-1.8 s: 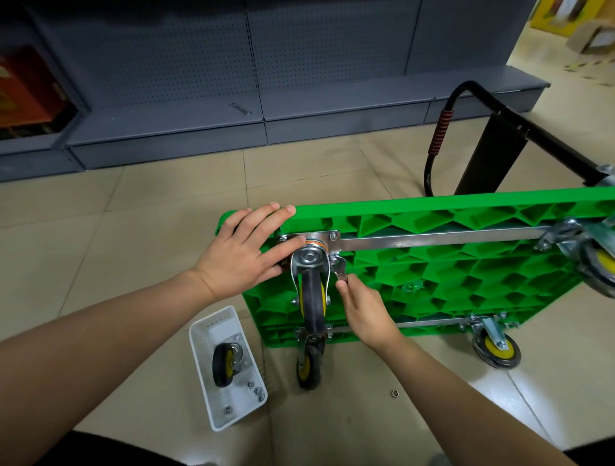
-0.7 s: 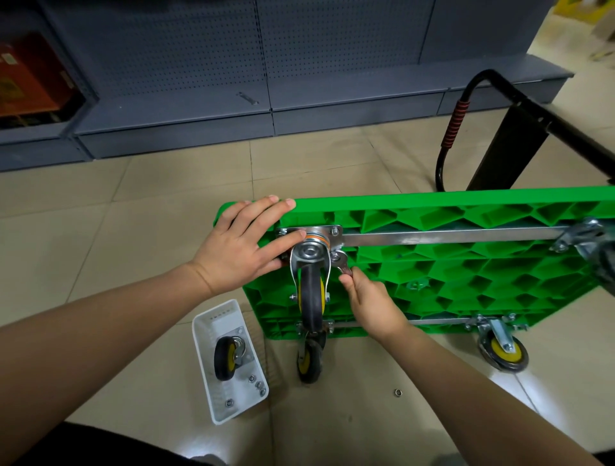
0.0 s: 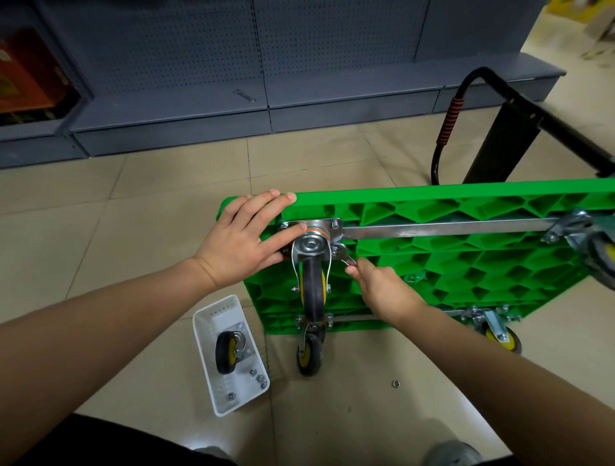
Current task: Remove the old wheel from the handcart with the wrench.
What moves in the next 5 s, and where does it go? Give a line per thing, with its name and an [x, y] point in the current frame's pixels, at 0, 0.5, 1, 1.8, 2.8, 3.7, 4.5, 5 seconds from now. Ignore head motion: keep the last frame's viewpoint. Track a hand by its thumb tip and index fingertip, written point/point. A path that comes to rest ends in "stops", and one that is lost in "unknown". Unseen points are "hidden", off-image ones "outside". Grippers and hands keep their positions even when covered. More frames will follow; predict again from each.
silver open-ended wrench: [359, 268] [367, 255] [356, 274] [349, 274] [351, 283] [356, 269] [344, 287] [357, 267]
right hand: [349, 266]/[360, 279] [358, 256]/[374, 257] [350, 269]/[353, 287] [342, 264]/[346, 280] [347, 270]/[342, 285] [349, 263]/[361, 277] [340, 270]/[336, 287] [349, 260]/[361, 276]

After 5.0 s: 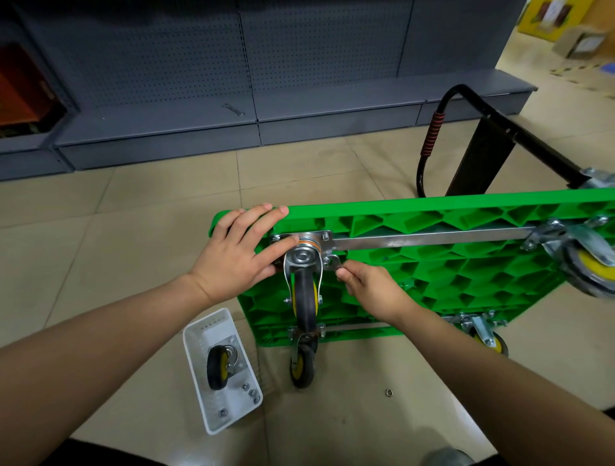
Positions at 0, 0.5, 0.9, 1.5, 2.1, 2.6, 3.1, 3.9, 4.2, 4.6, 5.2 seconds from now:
silver open-ended wrench: [348, 277] [359, 270] [338, 299] [348, 267] [338, 294] [346, 270] [350, 280] [344, 271] [348, 262] [340, 295] [337, 289]
right hand: [339, 270]/[352, 286] [352, 270]/[364, 281] [330, 281]/[331, 294] [340, 268]/[347, 275] [330, 274]/[330, 289] [338, 267]/[347, 275] [346, 276]/[352, 287] [335, 268]/[342, 276] [344, 265]/[347, 264] [330, 275]/[335, 290] [332, 269]/[339, 283]

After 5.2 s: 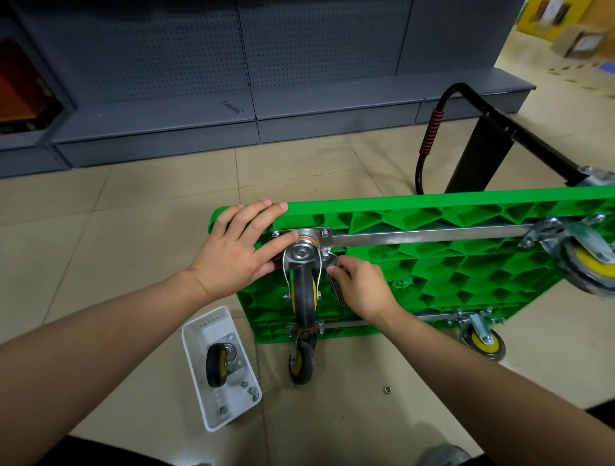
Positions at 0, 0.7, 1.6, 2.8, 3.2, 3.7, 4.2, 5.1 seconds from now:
silver open-ended wrench: [336, 286] [347, 266] [344, 260] [342, 260] [347, 273] [334, 286] [373, 265] [332, 286]
right hand: [332, 267]/[338, 281] [343, 265]/[348, 269] [338, 260]/[343, 260] [337, 268]/[343, 264] [343, 267]/[350, 281] [331, 266]/[334, 280] [349, 257]/[345, 250] [332, 268]/[332, 277]

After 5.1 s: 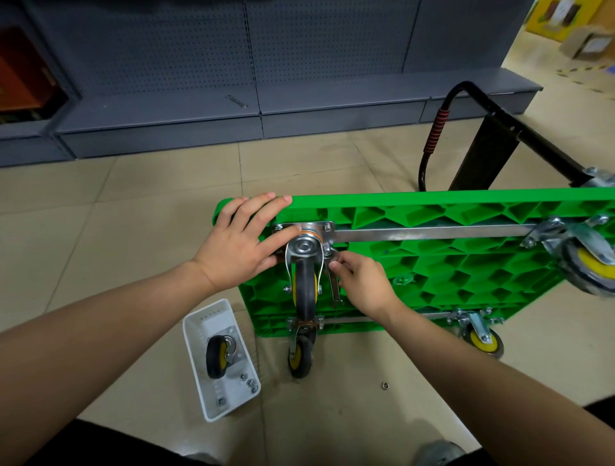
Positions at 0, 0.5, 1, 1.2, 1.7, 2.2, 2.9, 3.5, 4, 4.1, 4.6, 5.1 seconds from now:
silver open-ended wrench: [333, 281] [346, 263] [353, 270] [347, 287] [350, 260] [349, 251] [349, 286] [379, 261] [347, 286] [344, 287] [345, 258] [356, 285]
right hand: [334, 263]/[333, 272] [338, 257]/[342, 264] [346, 265]/[351, 276] [340, 265]/[347, 279] [340, 260]/[350, 270] [344, 250]/[346, 248] [341, 262]/[346, 278] [361, 257]/[351, 248] [339, 263]/[346, 275] [337, 263]/[345, 275] [343, 259]/[344, 259] [349, 264]/[356, 276]

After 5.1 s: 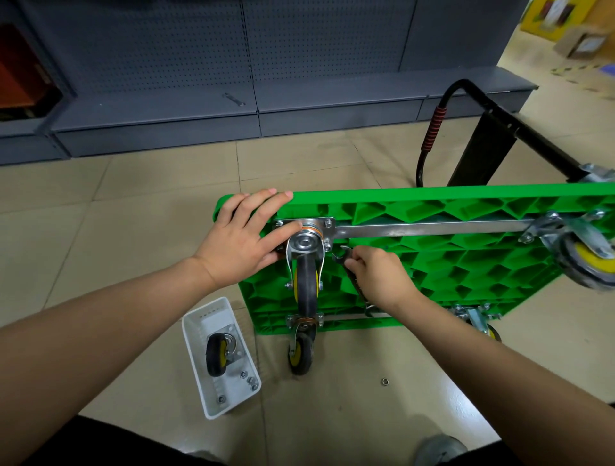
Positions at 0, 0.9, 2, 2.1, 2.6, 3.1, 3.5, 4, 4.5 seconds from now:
silver open-ended wrench: [357, 282] [346, 249] [344, 291] [344, 292] [340, 292] stops
right hand: [349, 260]/[357, 272] [340, 251]/[344, 254] [329, 244]/[325, 255] stops

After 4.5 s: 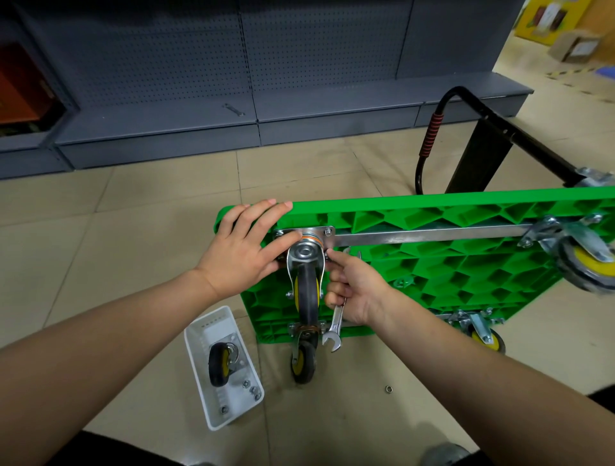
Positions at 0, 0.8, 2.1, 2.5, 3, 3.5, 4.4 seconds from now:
silver open-ended wrench: [340, 304] [341, 301] [446, 390] [415, 420] [414, 427] [406, 372] [244, 253]
small steel hex nut: [329, 255] [329, 255] [427, 353] [404, 384] hidden hidden [398, 398]
left hand: [279, 253]/[293, 221] [278, 254]/[293, 222] [402, 339]/[392, 352] [373, 374]/[368, 384] [374, 393]/[372, 397] [404, 357]/[412, 375] [240, 264]/[241, 278]
right hand: [327, 252]/[325, 263] [328, 253]/[325, 264] [424, 348]/[425, 358] [404, 387]/[404, 397] [400, 393]/[402, 405] [400, 328]/[400, 335] [301, 224]/[306, 214]

